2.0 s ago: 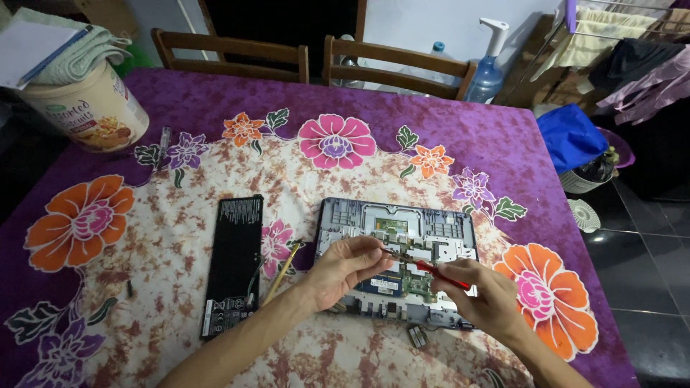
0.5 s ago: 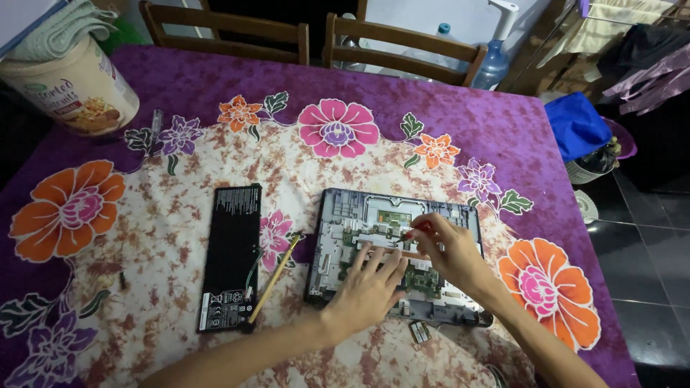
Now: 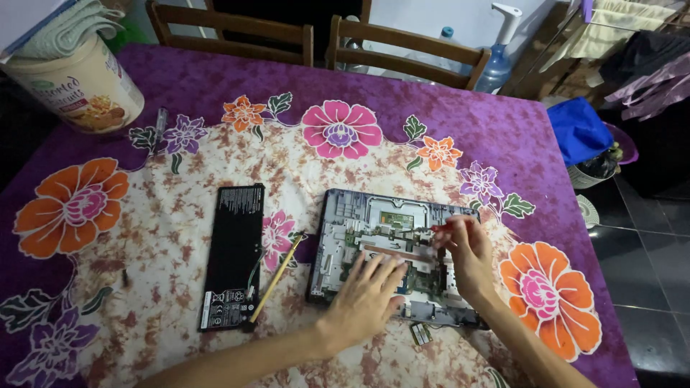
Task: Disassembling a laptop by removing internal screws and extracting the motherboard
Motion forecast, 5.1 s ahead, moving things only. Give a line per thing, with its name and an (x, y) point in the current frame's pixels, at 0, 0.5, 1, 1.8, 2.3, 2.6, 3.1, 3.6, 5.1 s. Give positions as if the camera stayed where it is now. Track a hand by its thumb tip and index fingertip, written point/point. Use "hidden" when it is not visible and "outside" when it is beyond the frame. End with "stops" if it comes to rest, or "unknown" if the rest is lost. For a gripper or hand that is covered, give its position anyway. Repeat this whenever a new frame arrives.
red-handled screwdriver: (440, 228) (439, 231) (432, 237) (420, 231) (412, 236) (411, 234) (409, 231) (411, 228) (417, 229)
left hand: (405, 296)/(407, 266) (404, 292)/(404, 256) (402, 288)/(401, 258) (401, 292)/(402, 255) (400, 288)/(404, 258) (388, 255)/(391, 248) (416, 243)/(409, 240) (409, 238)/(409, 237) (411, 244)/(411, 241)
right hand: (458, 222)/(445, 223) (456, 225)/(444, 225) (440, 233)/(436, 231) (410, 237)/(415, 235) (407, 215)/(419, 233) (398, 219)/(418, 240) (412, 237)/(406, 228) (411, 234)/(405, 226) (414, 237)/(413, 231)

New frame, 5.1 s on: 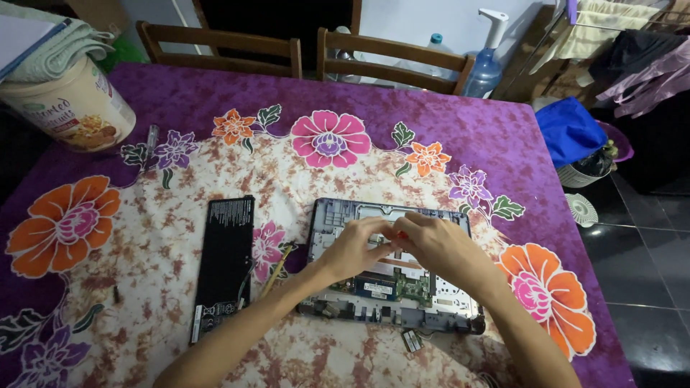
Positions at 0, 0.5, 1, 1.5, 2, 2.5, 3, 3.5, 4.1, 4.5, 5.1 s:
red-handled screwdriver: (401, 235) (399, 237) (400, 236) (400, 236) (402, 236) (399, 235) (402, 236) (406, 231) (417, 227) (418, 224) (428, 215)
left hand: (397, 250)/(397, 247) (396, 251)/(396, 247) (397, 252)/(395, 247) (398, 249)/(400, 244) (400, 254)/(398, 246) (401, 250)/(408, 227) (402, 253)/(412, 218) (383, 228)/(392, 223) (385, 243)/(389, 238) (390, 237)/(390, 236) (384, 233)/(385, 233)
right hand: (398, 243)/(397, 237) (395, 242)/(393, 239) (398, 246)/(396, 236) (404, 244)/(399, 239) (406, 243)/(400, 233) (400, 243)/(397, 235) (405, 245)/(404, 238) (414, 232)/(408, 220) (430, 227)/(425, 217) (426, 224)/(426, 216) (442, 214)/(442, 210)

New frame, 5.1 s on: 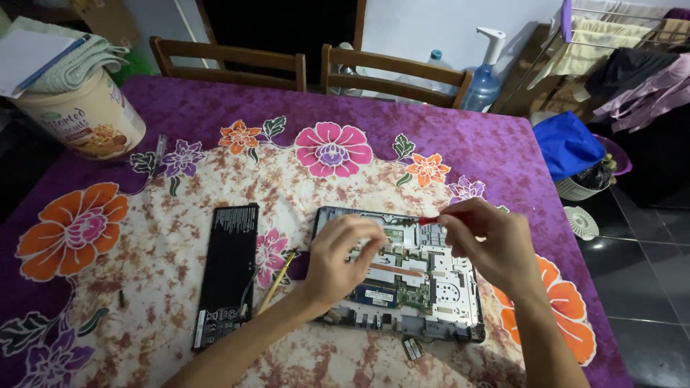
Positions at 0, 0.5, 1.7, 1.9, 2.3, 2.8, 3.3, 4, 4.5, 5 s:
red-handled screwdriver: (428, 221) (429, 222) (425, 225) (428, 217) (389, 230) (361, 238) (357, 240) (351, 235) stops
left hand: (386, 239)/(387, 238) (379, 229)/(377, 224) (378, 234)/(376, 223) (371, 249)/(374, 244) (395, 314)/(382, 269) (395, 321)/(379, 273) (395, 321)/(380, 273) (372, 293)/(378, 273) (357, 251)/(351, 240) (354, 247)/(341, 212)
right hand: (442, 221)/(442, 216) (447, 225)/(447, 216) (437, 234)/(436, 217) (443, 220)/(439, 209) (387, 233)/(385, 232) (352, 248)/(355, 241) (350, 248)/(351, 243) (343, 241)/(350, 244) (346, 238)/(362, 245) (351, 242)/(356, 237)

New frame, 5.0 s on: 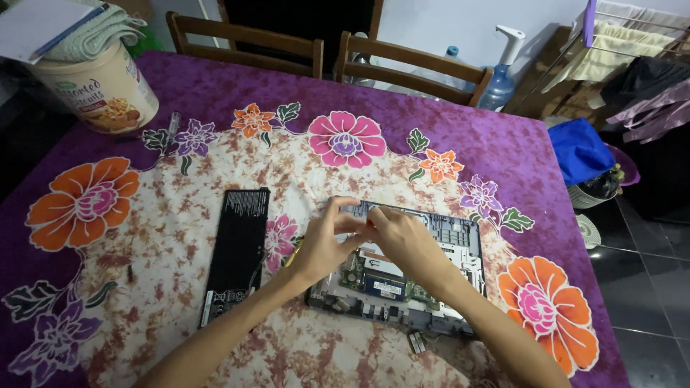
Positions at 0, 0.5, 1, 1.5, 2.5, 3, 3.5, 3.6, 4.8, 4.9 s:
red-handled screwdriver: (369, 224) (367, 228) hidden hidden (353, 217) (362, 222) (360, 215) (365, 216) (368, 225) (366, 225)
left hand: (370, 239)/(360, 203) (363, 240)/(356, 202) (366, 241)/(360, 195) (368, 240)/(368, 200) (358, 233)/(357, 211) (368, 229)/(369, 210) (369, 225)/(371, 205) (369, 225)/(369, 205) (370, 240)/(369, 232) (371, 242)/(367, 229)
right hand: (367, 234)/(373, 230) (361, 236)/(367, 231) (361, 233)/(367, 228) (362, 241)/(360, 234) (503, 301)/(518, 300) unknown

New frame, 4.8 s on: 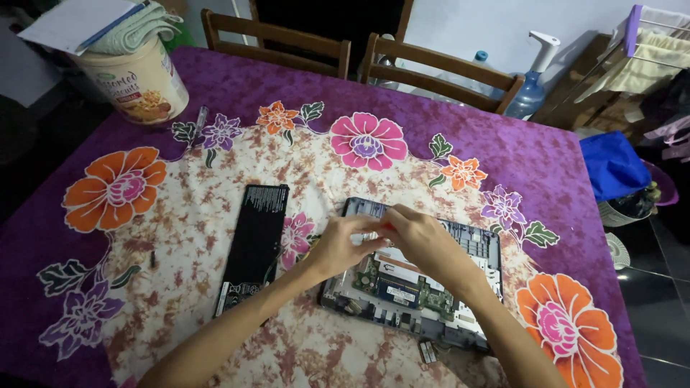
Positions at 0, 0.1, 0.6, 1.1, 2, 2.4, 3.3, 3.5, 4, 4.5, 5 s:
red-handled screwdriver: (386, 227) (384, 228) (386, 228) (386, 229) (440, 236) (446, 236) (438, 237) (437, 239) (453, 239) (458, 231) (456, 231)
left hand: (387, 243)/(387, 235) (388, 245)/(385, 232) (386, 243)/(388, 237) (385, 245)/(385, 231) (399, 246)/(408, 245) (411, 251)/(417, 244) (420, 244)/(418, 245) (419, 246)/(417, 246) (401, 229)/(404, 232) stops
right hand: (381, 233)/(380, 229) (380, 234)/(380, 228) (379, 235)/(380, 229) (378, 238)/(379, 234) (458, 231)/(455, 221) (462, 232)/(460, 221) (449, 241)/(449, 228) (447, 242)/(448, 229) (466, 245)/(465, 229) (473, 237)/(479, 224) (468, 243)/(477, 228)

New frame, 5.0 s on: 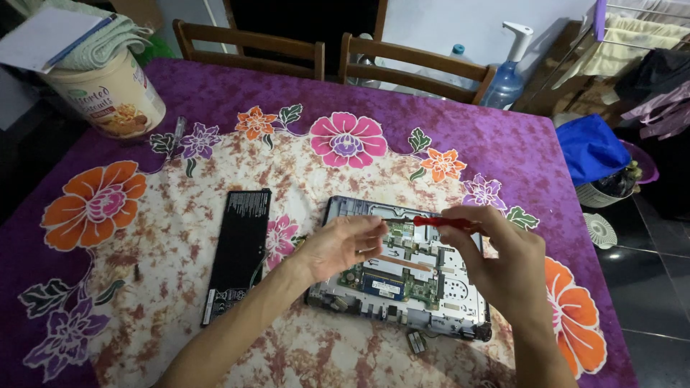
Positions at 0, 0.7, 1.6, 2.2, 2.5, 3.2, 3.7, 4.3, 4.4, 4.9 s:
red-handled screwdriver: (425, 221) (423, 226) (382, 246) (377, 253) (377, 252) (377, 252) (380, 247) stops
left hand: (375, 221)/(382, 224) (370, 216)/(383, 218) (364, 261)/(362, 246) (364, 259)/(362, 246) (365, 259)/(362, 246) (365, 259)/(362, 245) (383, 258)/(379, 245) (388, 258)/(382, 250) (391, 259)/(381, 255) (389, 256)/(395, 216)
right hand: (438, 231)/(444, 216) (437, 239)/(442, 226) (383, 248)/(379, 243) (381, 255)/(371, 250) (382, 255)/(373, 251) (379, 256)/(374, 253) (378, 243)/(386, 243) (378, 251)/(375, 245) (372, 254)/(371, 245) (375, 249)/(374, 243)

